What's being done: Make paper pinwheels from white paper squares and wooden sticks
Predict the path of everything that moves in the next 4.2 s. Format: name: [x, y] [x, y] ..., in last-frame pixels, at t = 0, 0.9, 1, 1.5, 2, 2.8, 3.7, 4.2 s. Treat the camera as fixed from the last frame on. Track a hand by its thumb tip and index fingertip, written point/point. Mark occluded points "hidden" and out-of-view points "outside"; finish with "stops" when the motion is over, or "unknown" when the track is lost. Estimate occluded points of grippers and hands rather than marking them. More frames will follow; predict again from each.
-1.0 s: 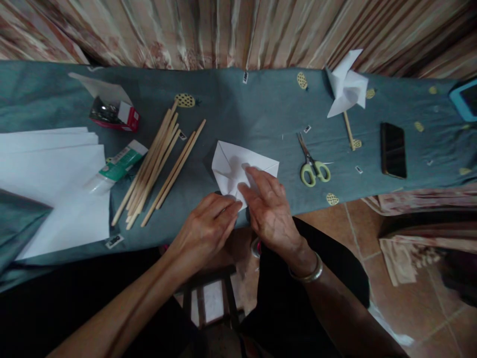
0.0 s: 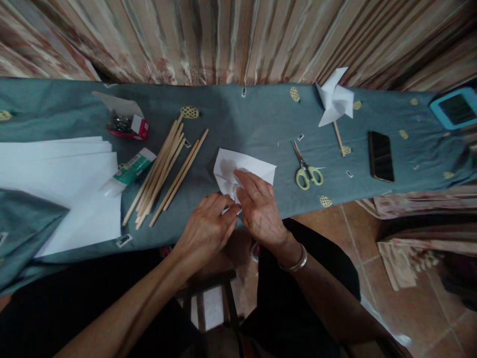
white folded paper pinwheel head: [239, 178] [241, 188] [242, 188] [243, 188] [241, 185] [238, 182] stops
left hand: [234, 216]/[240, 211] [213, 192]/[223, 188] [211, 189]/[223, 186] [240, 220]/[245, 215] [234, 217]/[239, 213] [235, 219]/[245, 210] stops
right hand: [238, 199]/[230, 193] [274, 195]/[265, 181] [274, 197]/[265, 186] [270, 201]/[257, 190] [264, 209]/[257, 199] [248, 194]/[245, 192] [248, 194]/[239, 189] [247, 195]/[234, 186]

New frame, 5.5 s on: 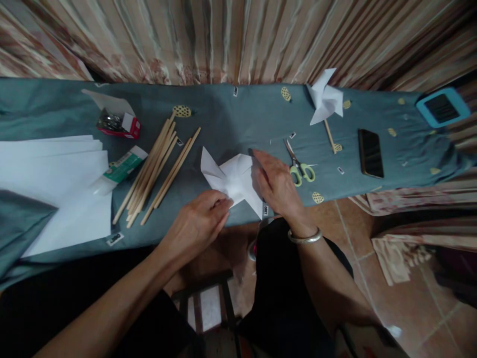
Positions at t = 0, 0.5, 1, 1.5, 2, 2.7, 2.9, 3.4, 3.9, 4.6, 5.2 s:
left hand: [227, 211]/[233, 206] [212, 187]/[225, 185] [237, 221]/[240, 208] [232, 214]/[236, 212] [230, 214]/[235, 209] [231, 213]/[242, 203] [231, 212]/[242, 203] [231, 210]/[243, 203] [231, 209]/[243, 203] [230, 208]/[241, 203] [204, 195]/[205, 182]
right hand: [259, 171]/[251, 151] [268, 190]/[265, 180] [265, 195]/[263, 188] [268, 193]/[266, 193] [257, 195]/[250, 190] [247, 190]/[239, 184] [248, 192]/[234, 186] [246, 195]/[229, 180] [243, 193]/[227, 177] [241, 193]/[228, 177] [238, 201]/[230, 184]

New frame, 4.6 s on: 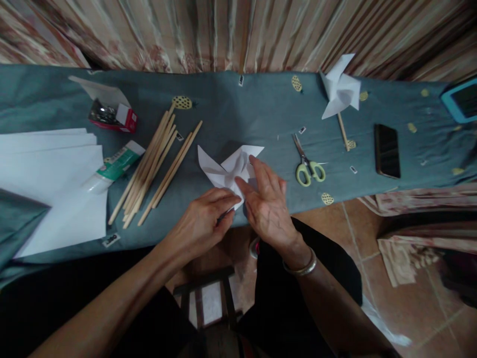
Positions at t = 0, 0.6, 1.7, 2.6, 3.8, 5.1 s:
white folded paper pinwheel head: [232, 175] [229, 178] [233, 172] [232, 182] [232, 189] [175, 209]
left hand: [232, 209]/[245, 204] [204, 195]/[206, 181] [210, 172]/[227, 181] [247, 205]/[234, 180] [231, 213]/[216, 180] [180, 225]/[173, 190]
right hand: [244, 193]/[231, 175] [241, 202]/[233, 183] [244, 184]/[233, 182] [246, 231]/[231, 194] [288, 205]/[304, 152] [159, 242]/[178, 203]

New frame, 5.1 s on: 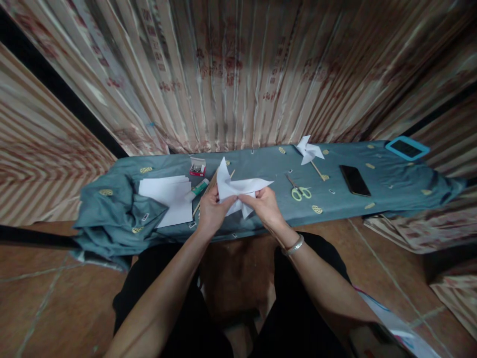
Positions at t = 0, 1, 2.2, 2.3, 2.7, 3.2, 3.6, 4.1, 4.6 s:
white folded paper pinwheel head: [237, 191] [127, 173] [131, 174] [132, 174] [177, 177] [214, 172] [220, 172] [219, 173] [226, 174]
left hand: [238, 197]/[233, 188] [135, 175]/[127, 177] [137, 177]/[131, 179] [138, 177]/[130, 179] [180, 182]/[174, 180] [216, 177]/[209, 173] [223, 178]/[216, 174] [221, 178]/[215, 174] [228, 180]/[223, 175]
right hand: [236, 195]/[237, 190] [198, 169]/[197, 170] [197, 168]/[195, 171] [199, 170]/[198, 172] [251, 197]/[249, 200] [261, 193]/[259, 190] [256, 194]/[254, 194] [267, 192]/[263, 191] [260, 193]/[257, 193]

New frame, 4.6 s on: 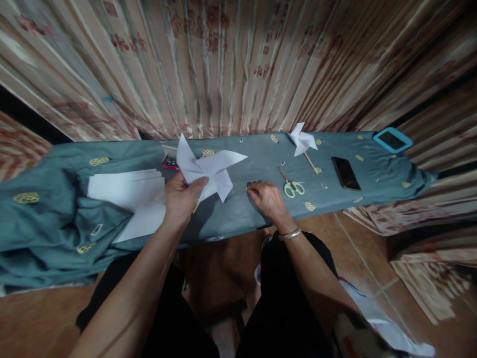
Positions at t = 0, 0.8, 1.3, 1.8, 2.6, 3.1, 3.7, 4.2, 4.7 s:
white folded paper pinwheel head: [208, 171] [231, 176] [232, 176] [231, 176] [232, 177] [231, 178] [230, 180] [231, 183] [233, 186]
small metal thumbtack: hidden [246, 191] [237, 186] [237, 187] [238, 187] [239, 187] [235, 190] stops
left hand: [210, 179]/[203, 172] [230, 183]/[224, 177] [236, 185]/[232, 179] [236, 185]/[231, 179] [235, 187]/[232, 177] [236, 188]/[232, 180] [234, 189]/[231, 182] stops
right hand: [249, 190]/[246, 190] [247, 195]/[247, 194] [240, 189]/[239, 188] [239, 189]/[238, 188] [239, 192]/[240, 189] [240, 191]/[241, 188] [237, 192]/[237, 191] [235, 191]/[235, 190] [235, 190]/[242, 177]

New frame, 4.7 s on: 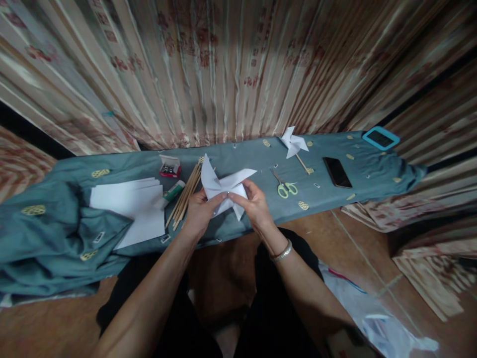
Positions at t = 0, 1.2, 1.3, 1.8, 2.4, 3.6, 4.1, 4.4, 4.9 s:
white folded paper pinwheel head: [227, 190] [230, 192] [230, 193] [230, 193] [228, 193] [228, 193] [228, 195] [228, 197] [244, 193]
left hand: [229, 194]/[225, 189] [231, 195]/[227, 193] [231, 196]/[227, 193] [230, 196]/[225, 195] [230, 197]/[225, 193] [229, 197]/[224, 196] [230, 200]/[228, 197] [230, 200]/[227, 199] [210, 188]/[213, 181]
right hand: [228, 194]/[235, 181] [230, 196]/[234, 198] [230, 196]/[234, 197] [229, 196]/[233, 200] [229, 197]/[232, 199] [229, 196]/[231, 196] [229, 198]/[232, 201] [230, 199]/[232, 201] [253, 193]/[252, 192]

